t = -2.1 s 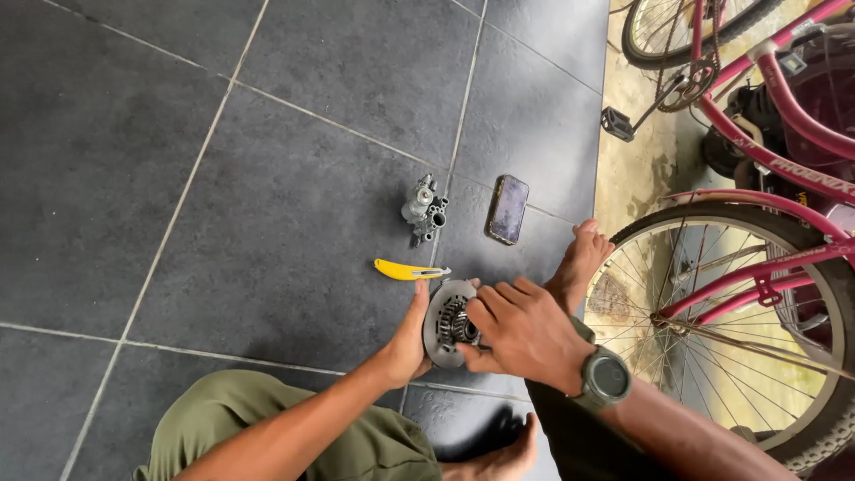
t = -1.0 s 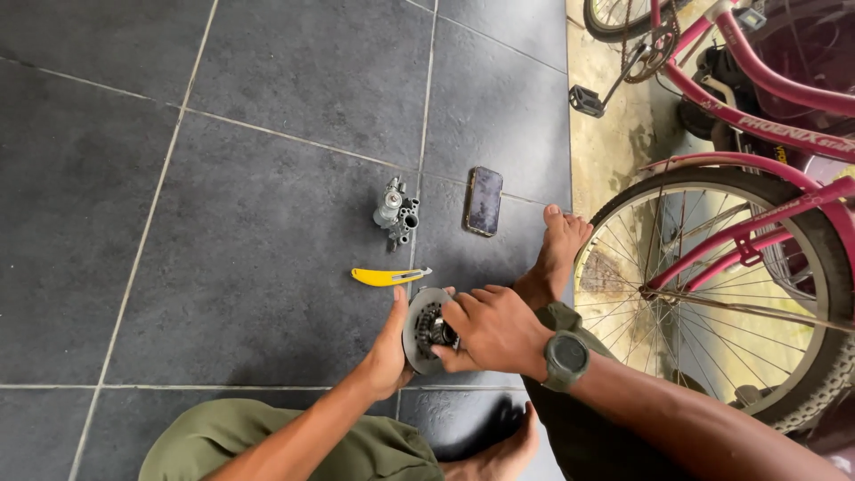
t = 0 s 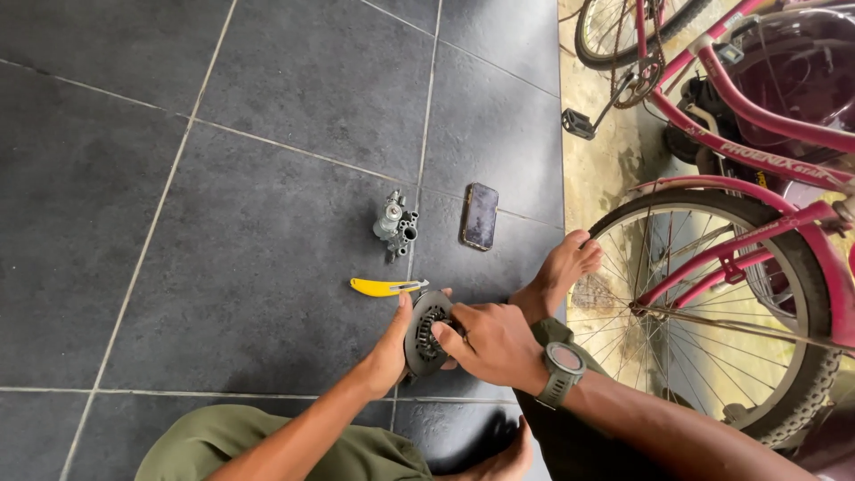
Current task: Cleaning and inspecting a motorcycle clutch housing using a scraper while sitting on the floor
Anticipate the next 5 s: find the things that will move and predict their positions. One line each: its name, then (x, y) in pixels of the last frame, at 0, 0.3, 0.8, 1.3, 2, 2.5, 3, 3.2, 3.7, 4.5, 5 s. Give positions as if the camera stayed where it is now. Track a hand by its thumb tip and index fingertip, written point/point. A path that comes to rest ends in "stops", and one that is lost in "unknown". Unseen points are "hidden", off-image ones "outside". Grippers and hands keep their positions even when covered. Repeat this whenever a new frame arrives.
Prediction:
left hand: (399, 294)/(451, 292) (404, 288)/(462, 320) (386, 297)/(448, 304) (390, 293)/(448, 295) (388, 290)/(449, 293) (386, 290)/(446, 287) (380, 276)/(447, 284) (382, 279)/(447, 285) (386, 282)/(447, 286) stops
right hand: (440, 329)/(466, 337) (432, 361)/(449, 326) (427, 329)/(447, 306) (430, 340)/(445, 303) (421, 376)/(416, 287) (420, 380)/(416, 286) (416, 381)/(416, 290) (416, 377)/(417, 287) (416, 377)/(413, 287) (432, 370)/(402, 289) (424, 376)/(399, 291)

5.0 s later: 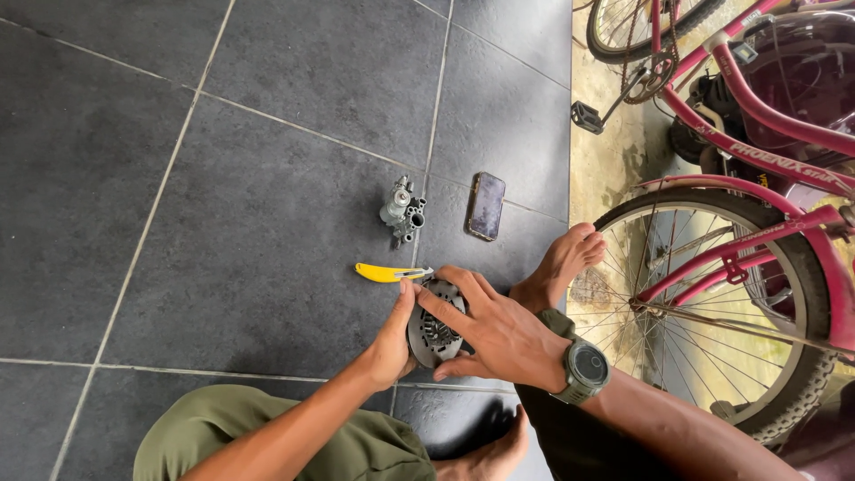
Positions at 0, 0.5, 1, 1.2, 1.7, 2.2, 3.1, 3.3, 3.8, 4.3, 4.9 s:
metal clutch disc with central gear: (437, 327) (438, 328) (438, 328) (438, 327) (420, 295) (346, 249) (376, 268) (377, 270) (413, 293) (423, 305) (426, 294)
slotted metal ring plate: (437, 325) (441, 323) (437, 326) (439, 327) (452, 342) (401, 296) (356, 339) stops
perforated clutch hub plate with sleeve: hidden hidden hidden hidden hidden (340, 251) (372, 269) (373, 271) (406, 294) stops
left hand: (400, 274)/(459, 282) (405, 276)/(459, 286) (404, 281)/(462, 293) (406, 283)/(461, 291) (381, 255)/(436, 250) (266, 225)/(363, 197) (310, 228)/(397, 217) (308, 231)/(395, 218) (362, 254)/(429, 258) (381, 257)/(442, 274) (402, 260)/(435, 274)
right hand: (432, 371)/(412, 284) (431, 375)/(414, 286) (432, 370)/(414, 287) (435, 371)/(415, 283) (444, 353)/(445, 251) (433, 306)/(443, 241) (415, 311)/(413, 278) (445, 256)/(438, 247) (415, 313)/(402, 271) (430, 326)/(422, 284) (440, 313)/(430, 276)

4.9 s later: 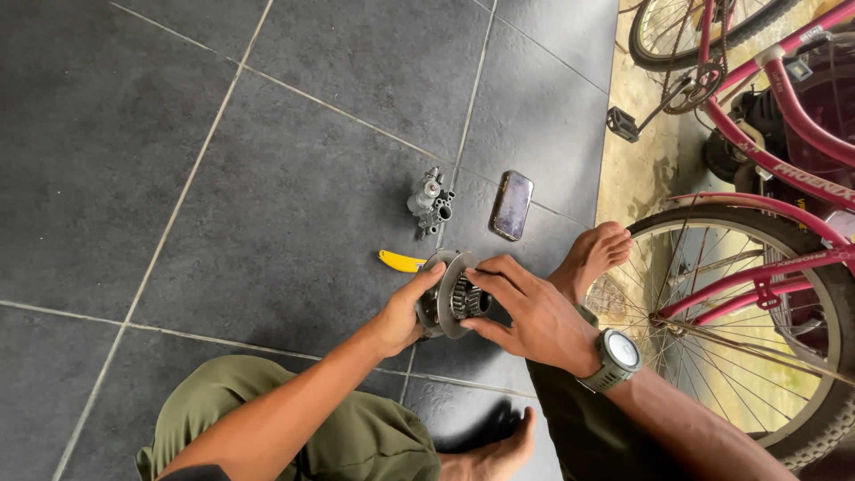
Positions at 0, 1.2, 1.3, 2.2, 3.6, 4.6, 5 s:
metal clutch disc with central gear: (458, 295) (495, 272) (498, 267) (474, 276) (442, 284) (437, 289) (445, 296)
perforated clutch hub plate with sleeve: (434, 295) (429, 266) (430, 269) (443, 273) hidden hidden hidden
left hand: (437, 259)/(465, 276) (435, 254)/(445, 229) (440, 261)/(448, 230) (487, 338)/(448, 212) (455, 322)/(447, 219) (410, 252)/(460, 234) (414, 249)/(470, 256)
right hand: (473, 315)/(469, 277) (500, 290)/(506, 255) (509, 289)/(511, 255) (486, 302)/(484, 254) (456, 302)/(463, 261) (450, 300)/(462, 273) (447, 313)/(463, 277)

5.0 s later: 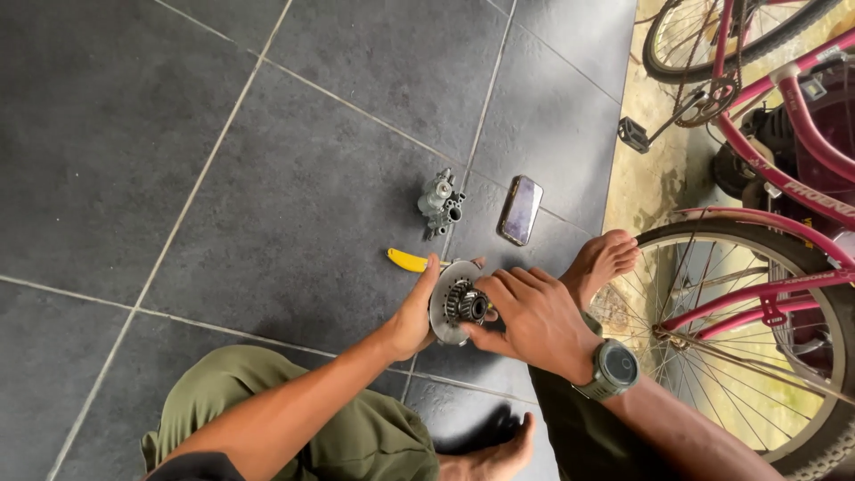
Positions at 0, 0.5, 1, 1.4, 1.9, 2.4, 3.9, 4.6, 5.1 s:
metal clutch disc with central gear: (460, 302) (462, 306) (465, 298) (461, 312) stops
left hand: (432, 254)/(485, 264) (445, 269)/(483, 265) (452, 284)/(477, 246) (454, 271)/(483, 278) (451, 280)/(476, 269) (430, 278)/(469, 277) (444, 261)/(487, 282) (447, 267)/(484, 276) (437, 272)/(475, 273)
right hand: (462, 319)/(480, 284) (466, 326)/(495, 315) (480, 289)/(496, 318) (485, 318)/(489, 302) (469, 321)/(494, 342) (471, 334)/(488, 316) (483, 339)/(478, 306) (480, 323)/(481, 305) (469, 322)/(492, 316)

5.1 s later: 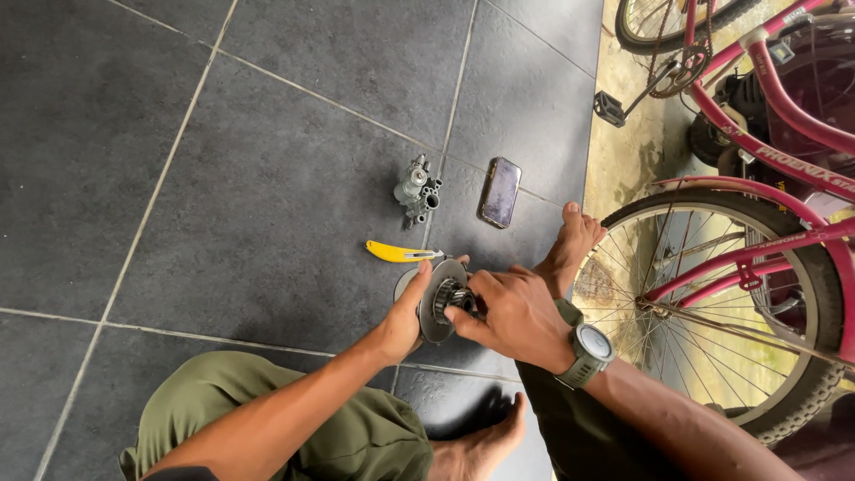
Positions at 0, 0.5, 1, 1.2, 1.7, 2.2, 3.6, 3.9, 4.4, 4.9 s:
metal clutch disc with central gear: (446, 301) (448, 301) (451, 300) (451, 299) (450, 299) (452, 297) (459, 291) (463, 291) (469, 285) (467, 281)
perforated clutch hub plate with sleeve: hidden hidden hidden hidden hidden hidden (437, 290) (441, 291) (451, 282) (454, 277)
left hand: (419, 258)/(460, 254) (430, 258)/(464, 253) (432, 259)/(472, 265) (427, 249)/(471, 258) (433, 253)/(471, 255) (433, 251)/(476, 249) (440, 268)/(471, 255) (453, 288)/(471, 256) (460, 313)/(468, 237) (472, 331)/(467, 231)
right hand: (454, 308)/(479, 298) (471, 306)/(472, 287) (459, 295)/(489, 322) (458, 314)/(477, 284) (460, 312)/(481, 298) (463, 309)/(478, 287) (468, 306)/(486, 283) (474, 308)/(486, 282) (481, 302)/(484, 276) (486, 302)/(482, 266)

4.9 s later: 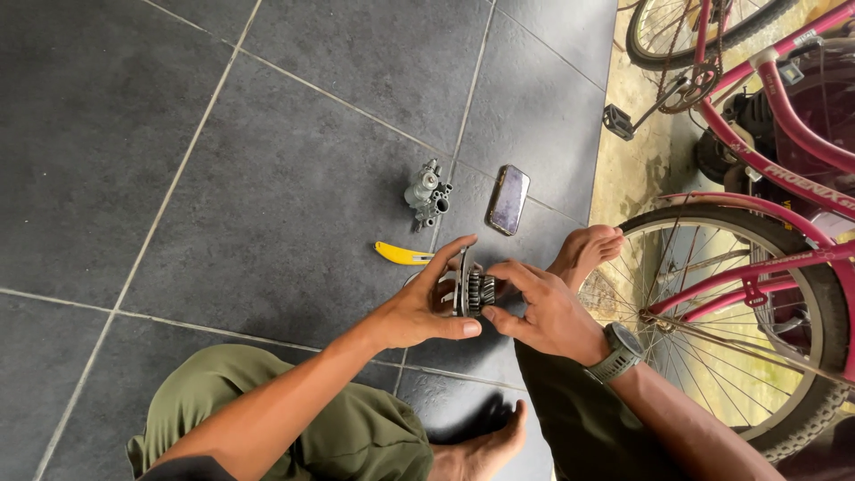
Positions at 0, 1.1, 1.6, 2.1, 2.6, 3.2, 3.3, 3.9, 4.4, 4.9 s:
perforated clutch hub plate with sleeve: (460, 285) (452, 284) (455, 282) (459, 290) (466, 296) (468, 299) (469, 299) (470, 299) (469, 295) (473, 293)
left hand: (476, 337)/(472, 240) (468, 326)/(458, 233) (470, 330)/(455, 230) (474, 344)/(466, 244) (475, 354)/(474, 243) (475, 358)/(480, 246) (476, 360)/(481, 246) (475, 366)/(478, 247) (474, 354)/(478, 245) (475, 369)/(483, 242)
right hand: (490, 309)/(486, 273) (474, 318)/(470, 265) (476, 315)/(469, 263) (479, 323)/(470, 266) (478, 321)/(481, 279) (479, 325)/(482, 281) (476, 331)/(483, 279) (481, 327)/(483, 279) (478, 328)/(488, 278) (486, 307)/(489, 284)

